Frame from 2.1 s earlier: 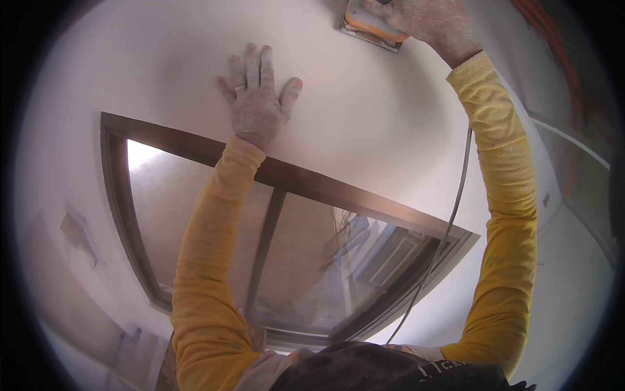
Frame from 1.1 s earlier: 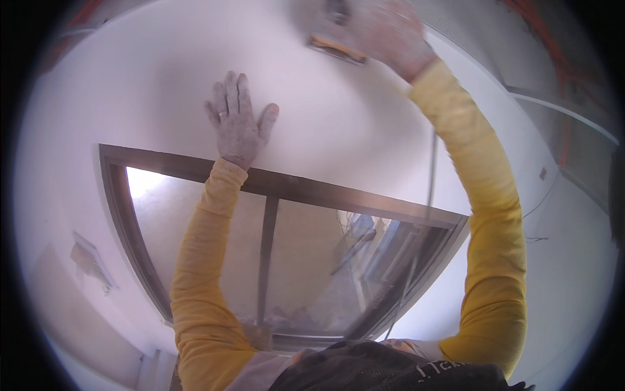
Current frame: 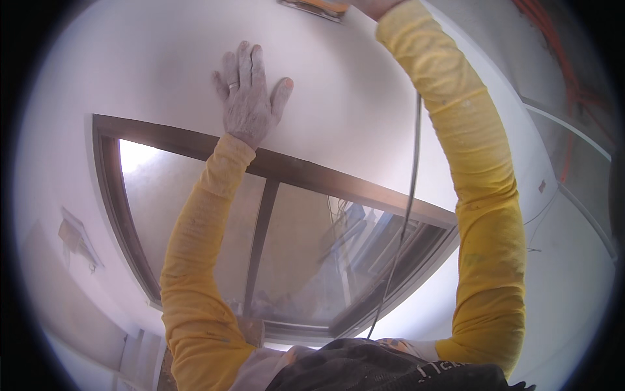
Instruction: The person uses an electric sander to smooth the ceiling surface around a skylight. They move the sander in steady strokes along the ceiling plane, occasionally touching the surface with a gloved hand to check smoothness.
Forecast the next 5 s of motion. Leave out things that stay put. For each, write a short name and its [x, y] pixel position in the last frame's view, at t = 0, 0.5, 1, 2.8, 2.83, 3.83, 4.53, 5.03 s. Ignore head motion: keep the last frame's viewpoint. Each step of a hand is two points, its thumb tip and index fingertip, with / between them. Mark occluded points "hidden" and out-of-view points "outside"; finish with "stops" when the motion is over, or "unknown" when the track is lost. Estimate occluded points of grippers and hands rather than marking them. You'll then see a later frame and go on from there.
orange and gray electric sander: [316, 6] [376, 35] [444, 87] [366, 63] [355, 61] [311, 139] [492, 192] [503, 182]
left hand: [289, 82]/[257, 49] [272, 76]/[246, 47] [271, 75]/[248, 45] [300, 94]/[294, 59] [286, 86]/[276, 51] [214, 63]/[196, 38] [312, 91]/[322, 51] [327, 78]/[324, 34]
right hand: outside [377, 28]/[398, 1] [444, 84]/[463, 58] [381, 44]/[395, 28] [368, 37]/[382, 23] [284, 162]/[276, 156] [491, 194]/[513, 187] [508, 181]/[527, 176]

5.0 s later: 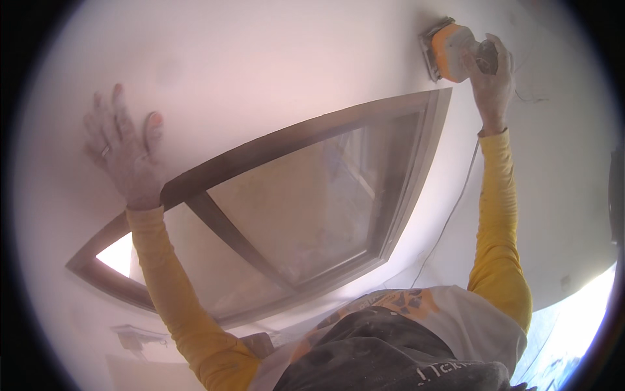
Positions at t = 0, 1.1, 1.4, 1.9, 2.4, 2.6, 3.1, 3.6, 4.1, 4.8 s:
orange and gray electric sander: [454, 52] [70, 144] [60, 65] outside outside outside [493, 41] [464, 29] [483, 65] [466, 140]
left hand: [158, 114]/[121, 87] [197, 166]/[182, 143] [169, 180]/[131, 149] [181, 166]/[140, 130] [184, 163]/[142, 129] [178, 163]/[141, 130] [180, 165]/[136, 129] [176, 166]/[136, 131] [173, 168]/[132, 137] [170, 168]/[131, 136]
right hand: [460, 49]/[484, 34] [66, 188]/[49, 180] unknown

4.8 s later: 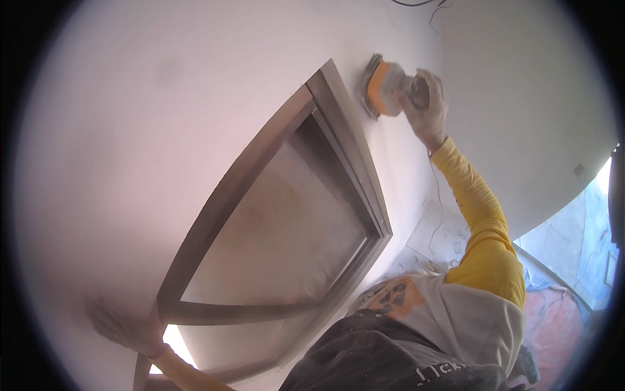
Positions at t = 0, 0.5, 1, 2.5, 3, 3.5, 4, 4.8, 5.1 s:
orange and gray electric sander: [391, 88] [381, 43] outside [50, 277] [75, 325] [51, 145] outside [80, 288] [104, 329]
left hand: [142, 291]/[99, 295] [142, 295]/[99, 299] [147, 289]/[105, 287] [108, 324]/[94, 331] [111, 336]/[100, 339] [153, 316]/[112, 317] [148, 312]/[119, 311] [162, 307]/[157, 298] [195, 291]/[183, 283]
right hand: [397, 89]/[418, 68] [392, 40]/[413, 18] outside unknown

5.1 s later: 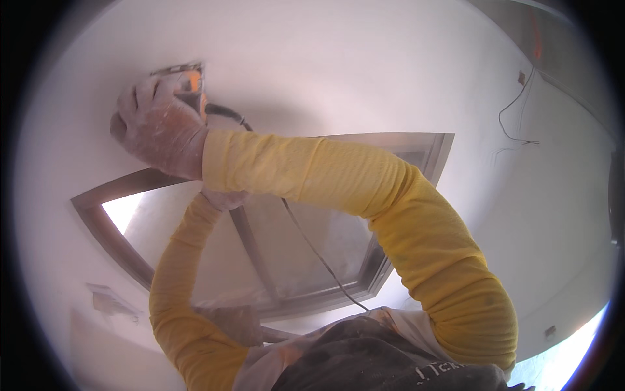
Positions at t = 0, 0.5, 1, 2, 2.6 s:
orange and gray electric sander: [179, 96] [333, 93] [479, 130] [200, 116] [345, 153]
left hand: [249, 179]/[256, 160] [236, 182]/[239, 166] [190, 161]/[170, 124] [127, 156]/[116, 140] [114, 146]/[113, 135]
right hand: [149, 129]/[136, 111] [314, 116]/[316, 85] [488, 131]/[504, 125] [216, 125]/[185, 103] [371, 154]/[378, 100]

